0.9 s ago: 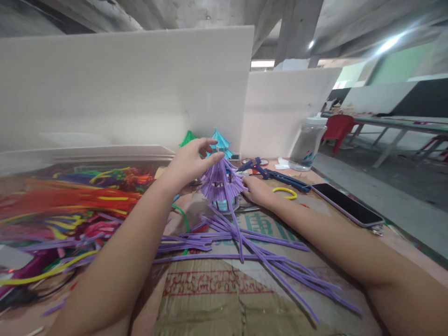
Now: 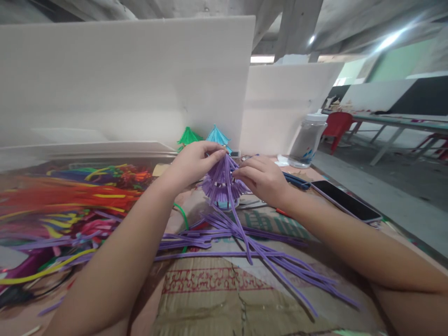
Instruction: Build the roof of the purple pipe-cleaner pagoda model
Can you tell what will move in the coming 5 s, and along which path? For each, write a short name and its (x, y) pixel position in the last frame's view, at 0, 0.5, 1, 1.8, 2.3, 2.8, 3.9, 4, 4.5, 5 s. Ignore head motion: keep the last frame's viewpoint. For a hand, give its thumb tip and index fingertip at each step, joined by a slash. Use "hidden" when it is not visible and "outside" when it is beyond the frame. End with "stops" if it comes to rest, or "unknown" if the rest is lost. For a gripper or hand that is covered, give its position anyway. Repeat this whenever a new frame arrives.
left hand: (227, 152)/(228, 157) (227, 153)/(227, 158) (231, 154)/(231, 158) (225, 150)/(224, 155) (223, 150)/(224, 153) (222, 150)/(223, 154) (223, 150)/(220, 156) (223, 150)/(221, 156) (228, 161)/(223, 156) (217, 142)/(218, 148)
right hand: (238, 175)/(235, 179) (247, 158)/(243, 165) (240, 168)/(233, 171) (235, 172)/(239, 186) (225, 187)/(229, 198) (225, 185)/(230, 196) (224, 186)/(226, 197) (225, 186)/(226, 198) stops

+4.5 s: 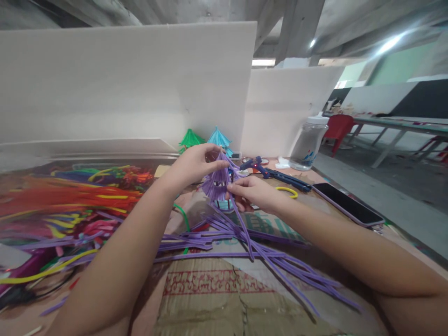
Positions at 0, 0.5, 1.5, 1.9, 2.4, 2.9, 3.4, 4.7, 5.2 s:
purple pipe cleaner: (237, 209) (236, 208) (237, 210) (237, 210) (248, 199) (241, 201) (244, 205) (237, 207) (236, 205)
left hand: (229, 163)/(224, 158) (218, 144)/(220, 150) (227, 155)/(225, 155) (224, 150)/(223, 153) (221, 147)/(218, 153) (219, 147)/(220, 150) (224, 155)/(221, 150) stops
right hand: (226, 188)/(229, 200) (226, 189)/(231, 200) (232, 181)/(241, 194) (243, 176)/(248, 181) (237, 182)/(239, 185) (239, 183)/(242, 187) (236, 210)/(247, 204) (242, 182)/(247, 187) (284, 201)/(276, 198)

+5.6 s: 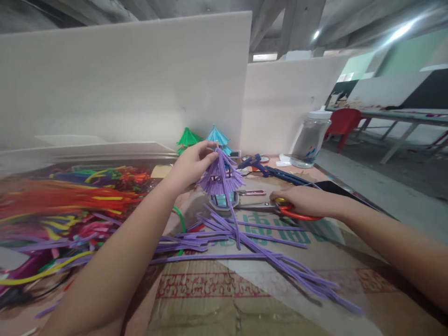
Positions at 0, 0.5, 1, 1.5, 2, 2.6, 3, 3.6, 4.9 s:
red and yellow handled scissors: (285, 199) (304, 189) (285, 188) (269, 187) (267, 187) (268, 187) (273, 210) (264, 215) (264, 215)
purple pipe cleaner: (230, 204) (238, 201) (238, 204) (235, 203) (234, 205) (225, 214) (225, 223) stops
left hand: (219, 154)/(220, 147) (223, 157)/(226, 147) (225, 158)/(230, 147) (224, 157)/(228, 147) (224, 157)/(228, 147) (221, 157)/(225, 146) (221, 155)/(222, 145) (223, 155)/(225, 148) (221, 155)/(224, 149)

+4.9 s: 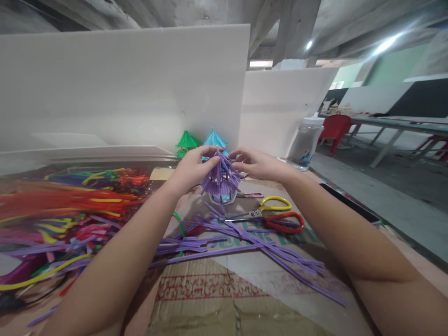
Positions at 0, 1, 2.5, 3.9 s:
purple pipe-cleaner pagoda: (221, 179) (219, 180) (218, 179) (212, 183)
purple pipe cleaner: (225, 221) (225, 221) (222, 219) (223, 182)
right hand: (231, 166)/(227, 160) (231, 174)/(229, 173) (222, 216)/(222, 216) (229, 181)/(227, 180)

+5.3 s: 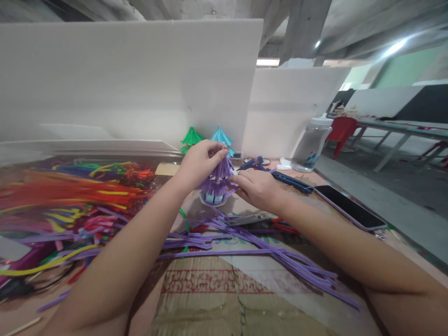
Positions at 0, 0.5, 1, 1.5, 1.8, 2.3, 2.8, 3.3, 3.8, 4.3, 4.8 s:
purple pipe-cleaner pagoda: (218, 180) (217, 183) (217, 183) (220, 179) (221, 177) (222, 177) (223, 178) (225, 181) (226, 182) (225, 175) (226, 177)
purple pipe cleaner: (233, 178) (231, 178) (230, 177) (243, 173) (241, 162) (240, 160) (240, 159) (241, 158) (241, 160) (244, 154) (245, 151)
left hand: (227, 151)/(227, 151) (233, 154)/(229, 155) (233, 154)/(229, 155) (225, 151)/(226, 150) (221, 153)/(222, 143) (229, 144)/(232, 149) (227, 173)/(230, 177) (239, 163)/(235, 170) (242, 160)/(234, 170) (229, 140)/(219, 159) (240, 156)/(231, 160)
right hand: (234, 185)/(230, 182) (230, 189)/(228, 185) (232, 188)/(229, 187) (241, 172)/(237, 164) (242, 162)/(239, 159) (245, 161)/(237, 156) (247, 161)/(239, 156) (248, 161)/(239, 157) (247, 165)/(239, 164) (251, 156)/(242, 154) (250, 156)/(241, 156)

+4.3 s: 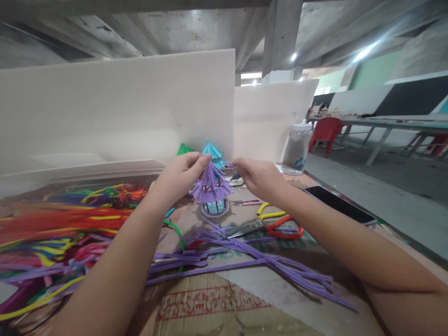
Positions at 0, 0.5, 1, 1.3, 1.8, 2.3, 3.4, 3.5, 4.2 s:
purple pipe cleaner: (230, 166) (229, 164) (232, 164) (250, 182) (249, 181) (238, 173) (233, 178) (233, 179) (238, 167)
left hand: (212, 156)/(205, 174) (223, 170)/(217, 174) (221, 168)/(219, 180) (233, 196)/(222, 202) (230, 198)/(226, 192) (228, 189)/(227, 187) (227, 191)/(229, 189) (226, 192)/(228, 191) (228, 179)/(232, 177)
right hand: (235, 167)/(229, 166) (234, 168)/(227, 169) (237, 165)/(229, 166) (239, 161)/(230, 163) (237, 162)/(230, 164) (231, 178)/(229, 176) (234, 178)/(233, 179) (235, 179)/(233, 182) (232, 170)/(234, 175)

